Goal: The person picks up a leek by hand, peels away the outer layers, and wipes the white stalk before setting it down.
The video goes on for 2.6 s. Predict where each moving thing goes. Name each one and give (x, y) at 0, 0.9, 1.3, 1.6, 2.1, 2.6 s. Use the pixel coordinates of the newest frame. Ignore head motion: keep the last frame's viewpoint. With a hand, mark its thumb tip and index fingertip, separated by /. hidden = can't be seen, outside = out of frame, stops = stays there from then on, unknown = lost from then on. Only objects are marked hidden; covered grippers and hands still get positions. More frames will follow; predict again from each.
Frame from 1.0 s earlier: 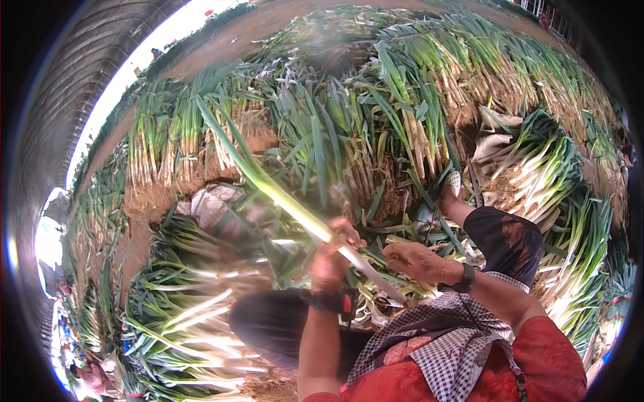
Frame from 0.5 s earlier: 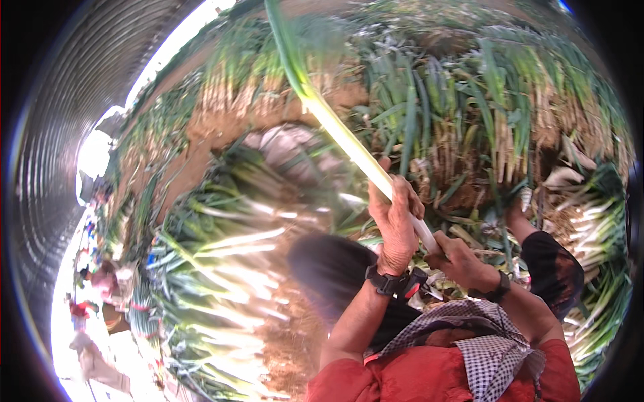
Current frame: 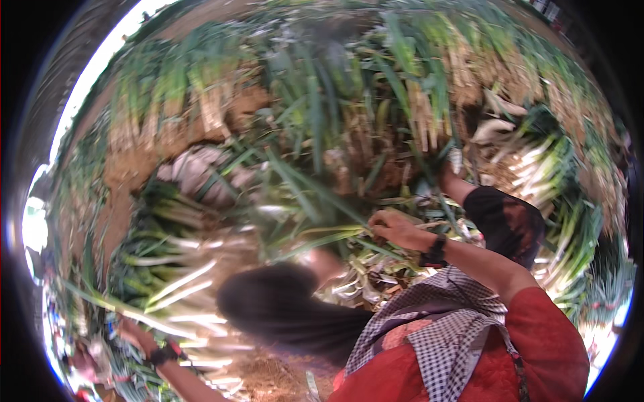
leafy leek with dirty outer layers: hidden (347, 109) (349, 119) (356, 112) (390, 146) (395, 174)
left hand: (120, 309)/(121, 310) (364, 156)/(357, 151) (340, 153)/(329, 151) (351, 142)/(340, 149) (414, 259)/(404, 263) (395, 178)/(395, 169)
right hand: (374, 228)/(373, 227) (398, 211)/(395, 212) (396, 214)/(394, 214) (400, 200)/(395, 202) (390, 203)/(383, 214) (448, 270)/(448, 247)

